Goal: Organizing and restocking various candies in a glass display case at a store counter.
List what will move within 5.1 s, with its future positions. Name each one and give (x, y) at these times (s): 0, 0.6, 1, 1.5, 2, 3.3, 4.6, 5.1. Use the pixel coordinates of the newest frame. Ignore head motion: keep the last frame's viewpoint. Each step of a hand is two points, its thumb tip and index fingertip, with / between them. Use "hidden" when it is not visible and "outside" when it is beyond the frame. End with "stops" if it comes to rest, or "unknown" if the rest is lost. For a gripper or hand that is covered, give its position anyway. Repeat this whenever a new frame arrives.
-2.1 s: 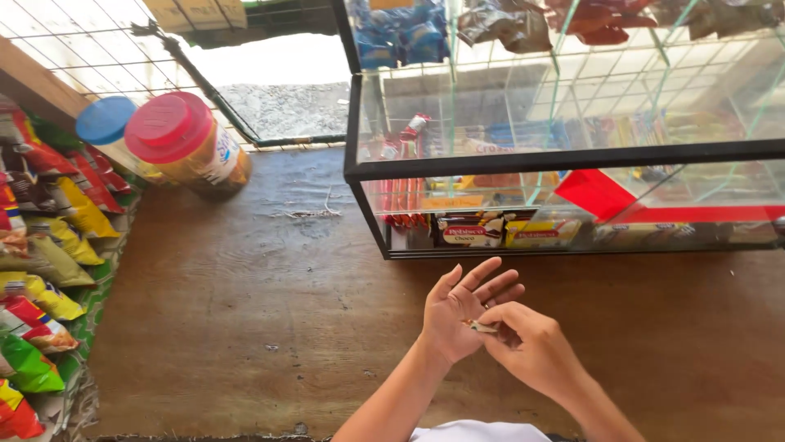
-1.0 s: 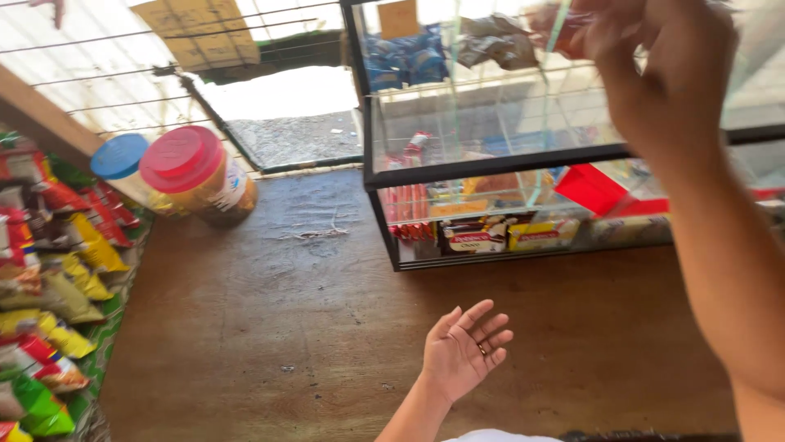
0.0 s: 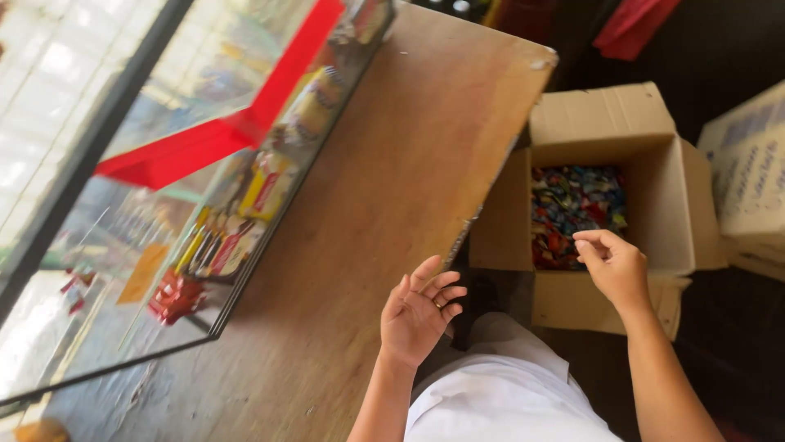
handful of assorted wrapped candies: hidden hidden hidden hidden (580, 226) (526, 176) (281, 251) (232, 255)
light blue wrapped candy: hidden hidden hidden hidden hidden (528, 149) (265, 225) (214, 228)
gold and brown wrapped candy: hidden hidden hidden hidden hidden (544, 203) (318, 276) (271, 281)
cream and blue wrapped candy: hidden hidden hidden hidden hidden hidden (258, 267) (210, 274)
yellow Maxx candy: hidden hidden hidden hidden hidden hidden (276, 219) (225, 222)
left hand: (402, 276)/(432, 258) (596, 245)/(599, 244) (586, 258)/(597, 246) (598, 257)/(613, 242) (587, 244)/(594, 244) (509, 145)/(520, 149) (242, 238)/(254, 227) (196, 244)/(207, 233)
right hand: (580, 242)/(577, 234) (540, 386)/(534, 380) (552, 402)/(548, 391) (554, 391)/(553, 384) (563, 384)/(562, 380) (520, 300)/(514, 303) (319, 174)/(311, 178) (219, 196)/(208, 199)

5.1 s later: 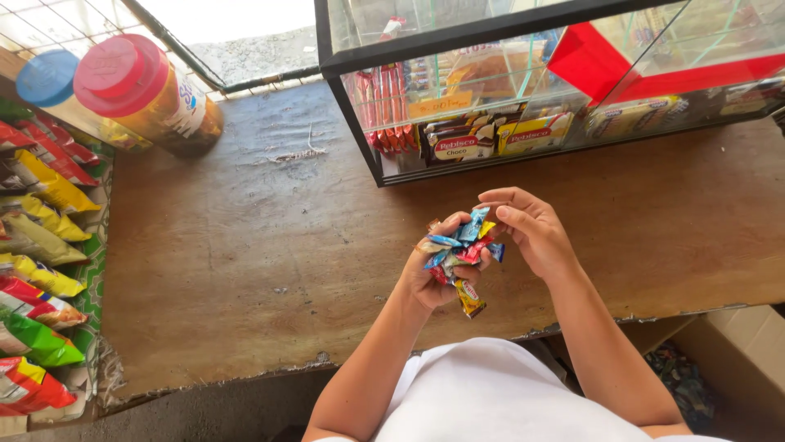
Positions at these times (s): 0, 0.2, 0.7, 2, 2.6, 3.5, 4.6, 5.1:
handful of assorted wrapped candies: (462, 252) (454, 252) (460, 233) (482, 217) (482, 187) (452, 186) (458, 219) (475, 225)
light blue wrapped candy: (473, 223) (465, 226) (484, 208) hidden hidden hidden hidden hidden
gold and brown wrapped candy: (469, 298) (460, 297) (463, 274) (489, 253) (495, 224) (471, 233) hidden hidden
cream and blue wrapped candy: (433, 246) (427, 244) (439, 219) (459, 210) (455, 177) (430, 186) (446, 212) (466, 215)
yellow Maxx candy: (486, 228) (479, 229) hidden (497, 191) (495, 152) (461, 156) (474, 184) hidden
left hand: (449, 219)/(464, 220) (446, 218)/(460, 218) (460, 199)/(473, 199) (472, 189)/(483, 187) (473, 151)/(485, 150) (441, 159)/(451, 157) (454, 185)/(464, 183) (465, 191)/(478, 190)
right hand: (502, 209)/(485, 198) (485, 212)/(473, 200) (507, 200)/(501, 195) outside (643, 117)/(642, 117) (480, 228)/(485, 223) (446, 162)/(445, 154) (463, 211)/(462, 196)

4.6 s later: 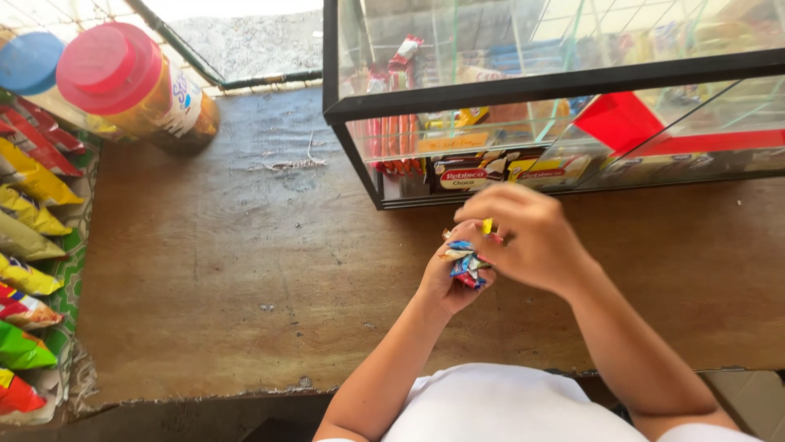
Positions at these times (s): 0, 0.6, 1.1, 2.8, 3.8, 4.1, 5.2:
handful of assorted wrapped candies: (467, 262) (484, 266) (482, 264) (479, 266) (518, 266) (510, 270) (475, 244)
cream and blue wrapped candy: (455, 253) (476, 255) (480, 242) hidden hidden hidden hidden
blue wrapped candy: hidden hidden hidden (468, 258) (514, 252) (508, 247) hidden
yellow Maxx candy: (487, 226) hidden hidden (490, 240) (542, 226) (530, 225) (481, 213)
left hand: (466, 226)/(476, 223) (476, 229)/(490, 229) (474, 228)/(486, 226) (473, 240)/(478, 236) (518, 225)/(526, 221) (507, 230)/(518, 227) (464, 213)/(470, 211)
right hand: (468, 221)/(468, 213) (478, 264)/(478, 249) (496, 245)/(495, 238) unknown

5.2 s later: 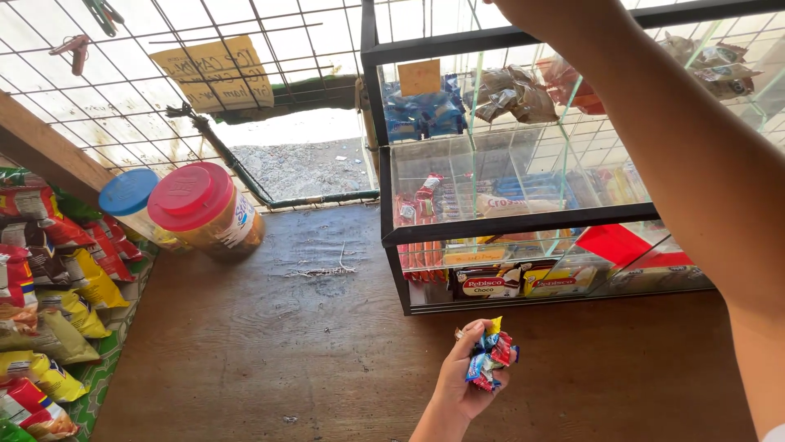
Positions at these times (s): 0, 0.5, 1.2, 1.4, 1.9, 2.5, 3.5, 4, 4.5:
handful of assorted wrapped candies: (491, 356) (495, 357) (526, 378) (525, 387) (515, 384) (506, 390) (501, 394) (487, 390) (487, 390)
yellow Maxx candy: (494, 325) (502, 322) (543, 345) (543, 348) (561, 334) (560, 315) (512, 303) (531, 272) hidden
left hand: (478, 325)/(483, 323) (481, 324)/(492, 316) (518, 342)/(540, 331) (520, 347)/(540, 336) (509, 350)/(525, 338) (502, 357)/(515, 346) (498, 360)/(509, 352) (480, 358)/(490, 346) (482, 358)/(491, 348)
right hand: outside/(521, 15) (609, 236)/(609, 226) (563, 350)/(556, 332) (560, 348)/(558, 340) (586, 327)/(581, 321) (584, 324)/(582, 319) (528, 300)/(533, 299) (542, 293)/(550, 286) (543, 290)/(546, 282)

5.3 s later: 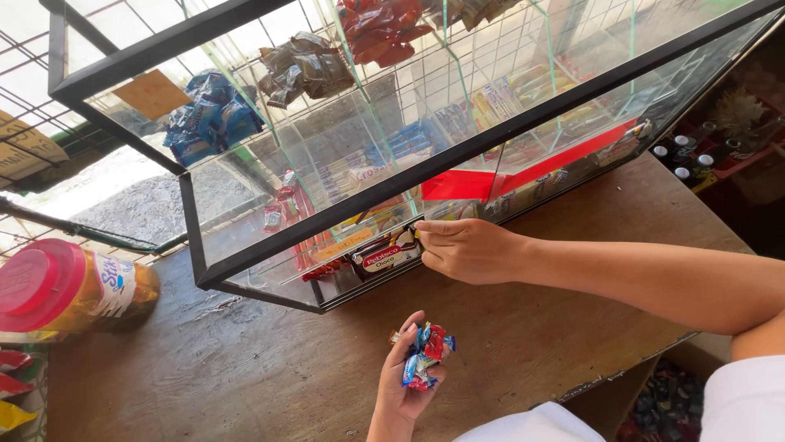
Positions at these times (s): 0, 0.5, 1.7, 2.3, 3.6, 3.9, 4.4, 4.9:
handful of assorted wrapped candies: (426, 355) (422, 355) (418, 356) (420, 355) (451, 354) (460, 345) (463, 343) (453, 346)
yellow Maxx candy: hidden hidden hidden hidden (604, 183) (581, 196) (604, 204) (624, 172)
sliding glass door with red tape: (505, 183) (494, 186) (494, 189) (485, 186) (447, 218) (451, 217) (436, 215) (425, 217)
left hand: (411, 329)/(419, 315) (408, 329)/(416, 315) (403, 330)/(412, 316) (405, 329)/(413, 316) (443, 325)/(451, 315) (452, 316)/(460, 306) (453, 314)/(462, 304) (444, 319)/(451, 308)
right hand: (436, 255)/(441, 253) (424, 262)/(427, 249) (424, 263)/(424, 241) (412, 264)/(418, 258) (598, 183)/(628, 149) (583, 196)/(613, 160) (596, 178)/(597, 163) (619, 147)/(617, 133)

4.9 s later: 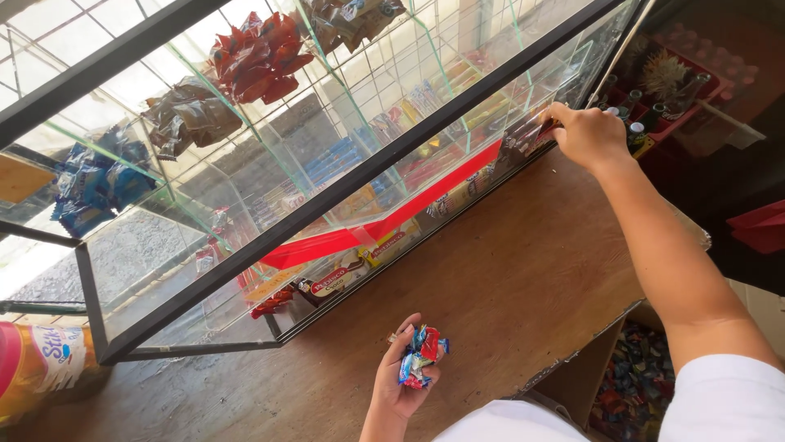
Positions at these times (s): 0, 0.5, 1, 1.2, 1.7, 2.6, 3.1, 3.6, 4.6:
yellow Maxx candy: (559, 155) (574, 120) (553, 123) (571, 142) (551, 152) (563, 162) (571, 168) hidden hidden
right hand: (554, 129)/(549, 115) (540, 123)/(546, 107) (523, 120)/(532, 114) (539, 133)/(551, 120) (517, 143)/(537, 134) (531, 134)/(527, 138) (547, 141)/(552, 128) (451, 213)/(459, 182) (343, 312)/(319, 292)

